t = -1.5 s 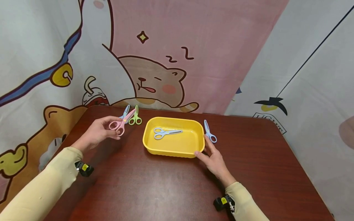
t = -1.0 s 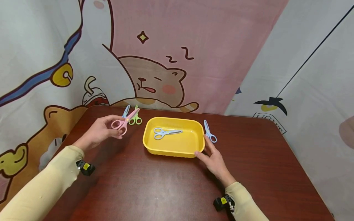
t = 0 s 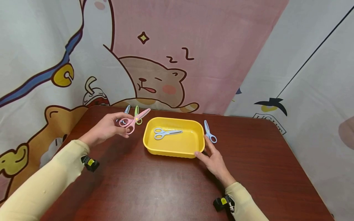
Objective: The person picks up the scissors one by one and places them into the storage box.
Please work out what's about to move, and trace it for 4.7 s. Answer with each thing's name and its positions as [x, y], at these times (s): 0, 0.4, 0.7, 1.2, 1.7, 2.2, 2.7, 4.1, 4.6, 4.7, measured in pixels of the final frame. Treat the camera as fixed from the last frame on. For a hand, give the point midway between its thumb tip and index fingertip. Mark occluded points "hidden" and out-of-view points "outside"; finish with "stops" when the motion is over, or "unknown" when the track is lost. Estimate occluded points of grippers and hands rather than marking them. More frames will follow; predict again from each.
pink scissors: [135, 120] [138, 121] [141, 121] [147, 120] [154, 121] [160, 124] [163, 126] [171, 131] [172, 132] [173, 133]
left hand: [134, 126] [136, 126] [139, 125] [145, 124] [151, 125] [157, 126] [161, 128] [169, 133] stops

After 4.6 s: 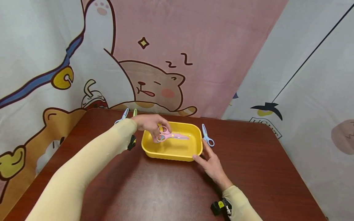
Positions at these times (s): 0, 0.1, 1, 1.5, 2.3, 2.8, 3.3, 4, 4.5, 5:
left hand: [169, 137] [169, 137] [172, 138] [171, 140] [168, 138] [166, 134] [165, 131] [161, 125] [158, 120] [150, 116]

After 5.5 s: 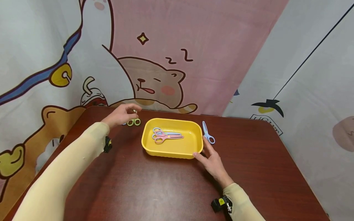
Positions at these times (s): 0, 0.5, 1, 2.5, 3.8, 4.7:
left hand: [143, 113] [136, 113] [130, 113] [124, 117] [125, 120] [125, 121]

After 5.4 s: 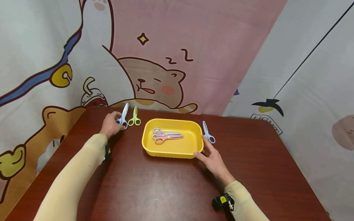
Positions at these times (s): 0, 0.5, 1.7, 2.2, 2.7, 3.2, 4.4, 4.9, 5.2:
light blue scissors: [123, 117] [124, 119] [126, 122] [126, 123] [128, 124] [130, 123] [136, 124] [139, 125] [141, 125]
left hand: [126, 121] [128, 123] [128, 128] [127, 128] [129, 128] [130, 128] [135, 128] [138, 128] [141, 129]

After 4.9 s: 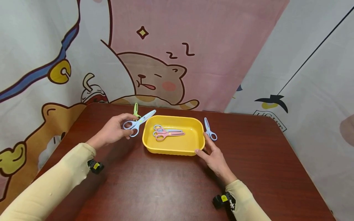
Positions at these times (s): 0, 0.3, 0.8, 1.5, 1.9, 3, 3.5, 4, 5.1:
light blue scissors: [139, 122] [141, 122] [146, 123] [153, 124] [157, 125] [165, 132] [166, 135] [166, 138] [165, 140]
left hand: [138, 126] [141, 126] [145, 126] [151, 126] [155, 127] [163, 133] [165, 137] stops

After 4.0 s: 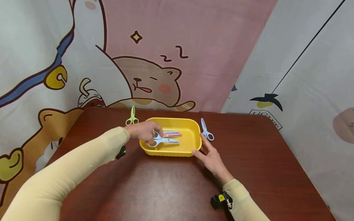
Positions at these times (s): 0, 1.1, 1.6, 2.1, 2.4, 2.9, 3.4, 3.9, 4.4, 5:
left hand: [160, 141] [160, 138] [160, 136] [160, 134] [161, 131] [156, 121] [149, 115] [144, 115] [141, 115] [137, 116]

